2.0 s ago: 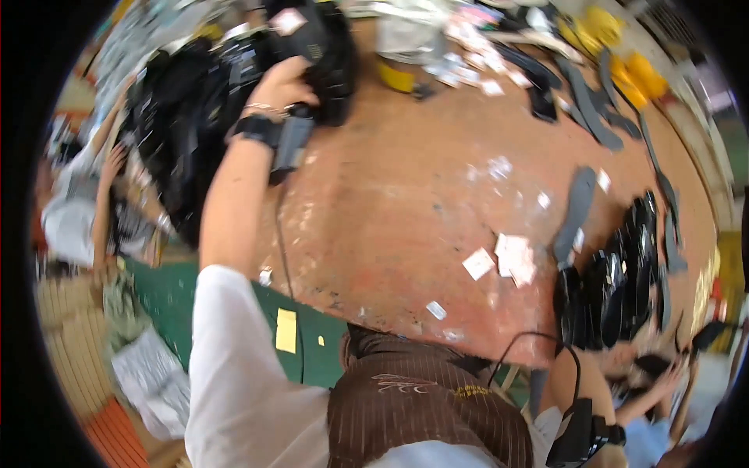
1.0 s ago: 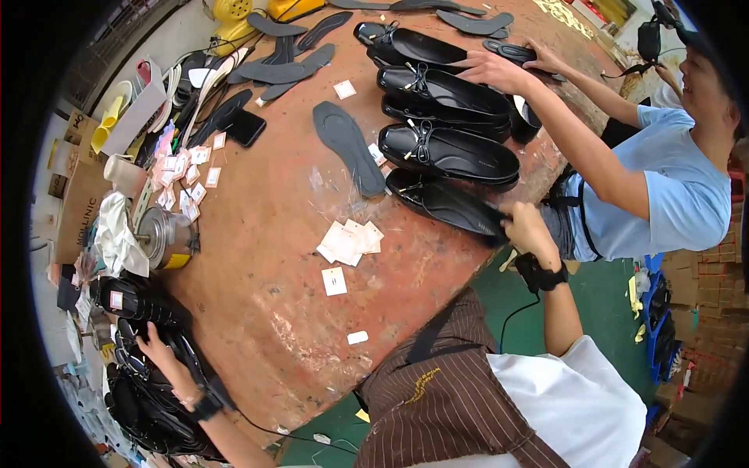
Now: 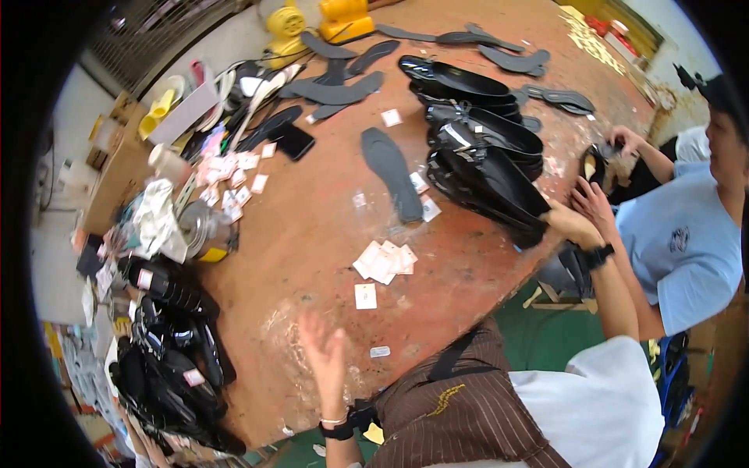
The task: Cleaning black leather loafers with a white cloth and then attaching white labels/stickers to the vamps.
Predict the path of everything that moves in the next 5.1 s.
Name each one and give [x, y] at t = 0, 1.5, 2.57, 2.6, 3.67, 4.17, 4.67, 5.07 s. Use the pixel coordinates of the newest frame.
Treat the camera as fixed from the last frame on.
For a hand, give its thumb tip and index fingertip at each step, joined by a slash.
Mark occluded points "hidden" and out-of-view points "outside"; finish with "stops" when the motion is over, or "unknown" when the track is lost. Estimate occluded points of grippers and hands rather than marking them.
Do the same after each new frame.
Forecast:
black patent loafer: [491, 178] [315, 343] [301, 333] [297, 325] [300, 327] [255, 362] [261, 365] [265, 367]
black patent loafer: [483, 193] [303, 352] [285, 331] [278, 319] [295, 348] [248, 369] [220, 358] [233, 362]
black patent loafer: [477, 205] [279, 366] [260, 359] [250, 349] [269, 363] [235, 386] [215, 387] [234, 397]
black patent loafer: [474, 214] [265, 379] [253, 379] [282, 414] [260, 378] [232, 400] [221, 421] [231, 420]
white cloth: [157, 220] [166, 241] [293, 396] [277, 382] [315, 365] [276, 417] [260, 411] [259, 401]
left hand: [341, 335]/[302, 312] [325, 387]/[261, 400] [261, 431]/[279, 396] [256, 436]/[280, 397] [327, 383]/[258, 385] [285, 434]/[286, 413] [284, 436]/[300, 416] [269, 438]/[279, 419]
right hand: [542, 223]/[532, 210] [164, 228]/[162, 219] [299, 400]/[285, 405] [286, 384]/[269, 388] [315, 355]/[295, 356] [296, 426]/[274, 428] [307, 434]/[288, 441] [290, 417]/[269, 420]

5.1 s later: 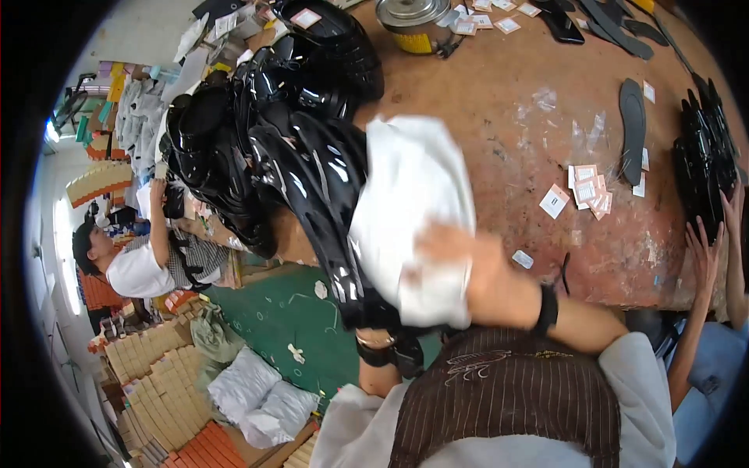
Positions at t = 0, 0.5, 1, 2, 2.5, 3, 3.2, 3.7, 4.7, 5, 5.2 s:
black patent loafer: [396, 180] [395, 185] [418, 191] [457, 180] [450, 190] [456, 191] [457, 189] [458, 186] [456, 188] [458, 188] [462, 189]
black patent loafer: [352, 152] [372, 184] [445, 202] hidden hidden hidden hidden hidden hidden hidden hidden
black patent loafer: [330, 187] [350, 186] hidden hidden hidden hidden hidden hidden hidden hidden hidden
black patent loafer: [304, 211] [325, 189] hidden hidden hidden hidden hidden hidden hidden hidden hidden
white cloth: [412, 216] [444, 256] hidden hidden hidden hidden hidden hidden hidden hidden hidden
left hand: [331, 256]/[363, 243] [341, 237]/[367, 222] [428, 260]/[415, 228] [434, 211]/[426, 194] [430, 213]/[428, 190] [437, 214]/[432, 190] [437, 212]/[434, 189] [435, 211]/[420, 216] [428, 206]/[428, 187] [435, 210]/[434, 199] [435, 209]/[435, 198]
right hand: [428, 261]/[406, 249] [458, 305]/[431, 296] unknown

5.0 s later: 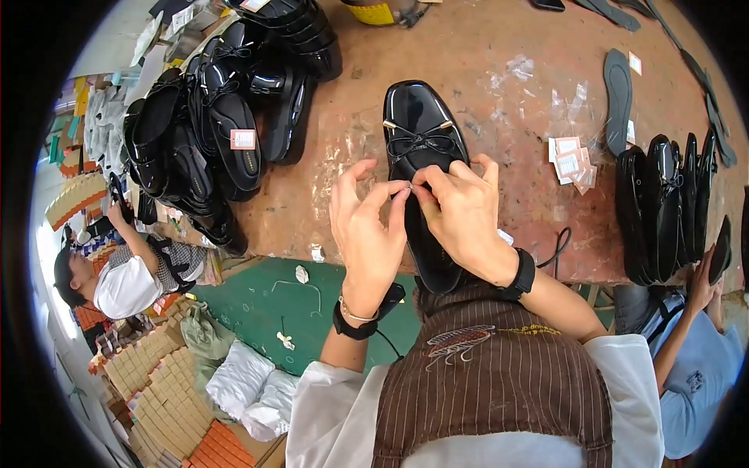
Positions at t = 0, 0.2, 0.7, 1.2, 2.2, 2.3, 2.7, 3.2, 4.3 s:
black patent loafer: [424, 170] [428, 172] [434, 175] [434, 175] [434, 175] [434, 175] [375, 177] [347, 189] [347, 189]
white paper tag: hidden hidden [443, 216] hidden hidden [421, 194] [383, 199] [353, 205] [353, 205]
left hand: [400, 194]/[399, 183] [400, 194]/[399, 183] [402, 201]/[405, 194] [410, 207]/[411, 204] [421, 207]/[392, 167] [409, 204]/[375, 176] [362, 220]/[352, 199] [357, 217]/[343, 199] [406, 211]/[413, 170]
right hand: [422, 187]/[425, 187] [428, 193]/[434, 192] [451, 202]/[446, 192] [426, 211]/[433, 201] [452, 197]/[452, 190] [507, 144]/[506, 140] [563, 102]/[573, 106] [587, 87]/[582, 87] [424, 203]/[435, 201]

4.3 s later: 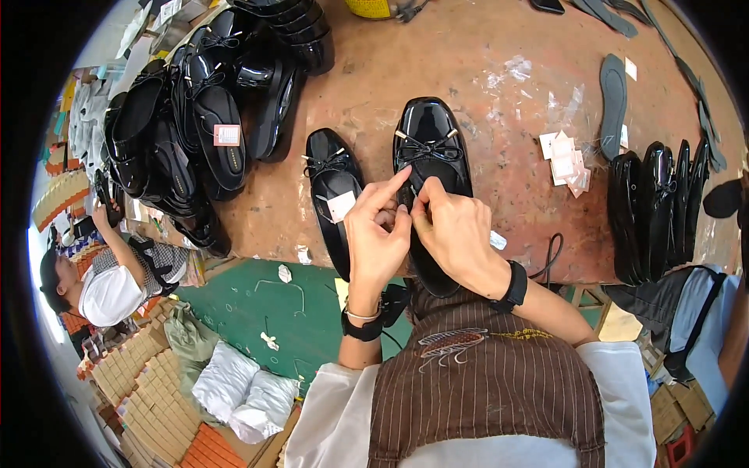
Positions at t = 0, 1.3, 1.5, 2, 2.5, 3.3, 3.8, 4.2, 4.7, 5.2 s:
black patent loafer: [432, 181] [430, 180] [432, 178] [436, 187] [436, 187] [436, 187] [268, 196] [326, 199] stops
white paper tag: hidden hidden hidden [458, 234] [447, 224] [432, 209] [285, 189] [334, 209] stops
left hand: [399, 213]/[408, 169] [398, 200]/[402, 172] [404, 188]/[403, 179] [389, 190]/[393, 185] [412, 210]/[405, 182] [409, 205]/[380, 187] [280, 212]/[269, 202] [325, 219]/[309, 208] [405, 220]/[407, 183] [403, 219]/[406, 184]
right hand: [418, 204]/[429, 202] [422, 194]/[431, 195] [423, 196]/[431, 194] [462, 223]/[447, 212] [436, 206]/[436, 200] [491, 160]/[492, 146] [568, 125]/[576, 125] [592, 102]/[594, 101] [425, 224]/[430, 217] [424, 220]/[429, 215]

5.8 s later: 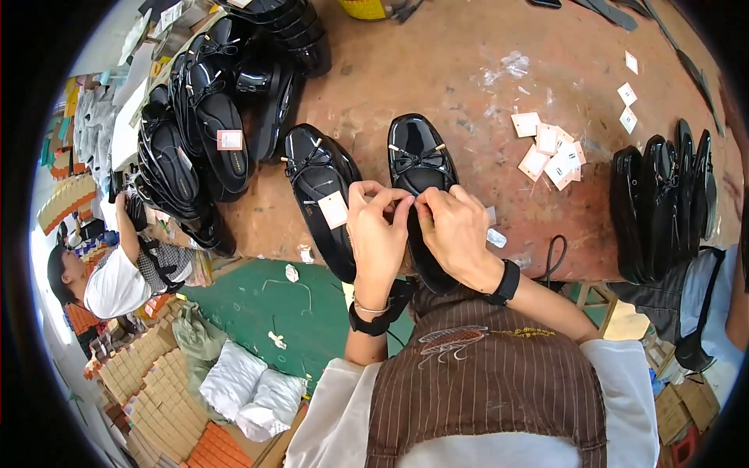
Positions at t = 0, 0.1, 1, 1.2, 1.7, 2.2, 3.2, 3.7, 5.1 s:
black patent loafer: [423, 187] [426, 186] [428, 195] [428, 195] [428, 195] [427, 202] [320, 196] stops
white paper tag: hidden hidden [438, 221] [443, 222] [444, 227] [429, 197] [316, 183] stops
left hand: [402, 198]/[401, 191] [405, 199]/[402, 195] [413, 210]/[412, 194] [422, 215]/[417, 195] [422, 218]/[416, 197] [409, 216]/[393, 217] [415, 214]/[405, 198] [410, 211]/[405, 210] [405, 222]/[399, 203]
right hand: [421, 205]/[428, 207] [424, 205]/[431, 205] [433, 210]/[434, 202] [433, 213]/[439, 203] [429, 218]/[436, 210] [485, 157]/[490, 151] [441, 207]/[448, 204] [444, 215]/[451, 211] [419, 219]/[427, 216]

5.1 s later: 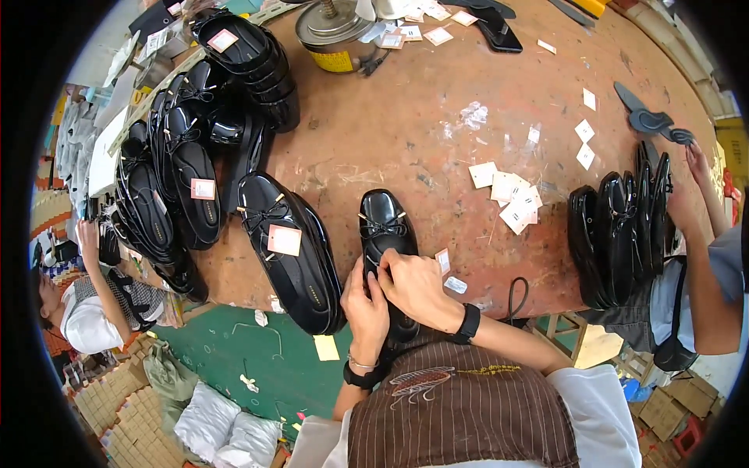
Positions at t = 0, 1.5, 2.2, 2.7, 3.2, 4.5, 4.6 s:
black patent loafer: [389, 252] [373, 251] [373, 250] [393, 255] [393, 255] [379, 244] [265, 228]
white paper tag: [442, 261] [442, 261] [442, 261] [405, 272] [416, 261] [382, 253] [298, 243]
left hand: [370, 273]/[364, 255] [359, 268]/[359, 255] [354, 259]/[352, 253] [388, 257]/[387, 257] [392, 262]/[392, 244] [351, 282]/[334, 263] [281, 278]/[249, 265]
right hand: [382, 271]/[390, 267] [371, 268]/[376, 255] [370, 270]/[371, 255] [402, 265]/[393, 261] [408, 253]/[407, 248] outside/[492, 454] outside

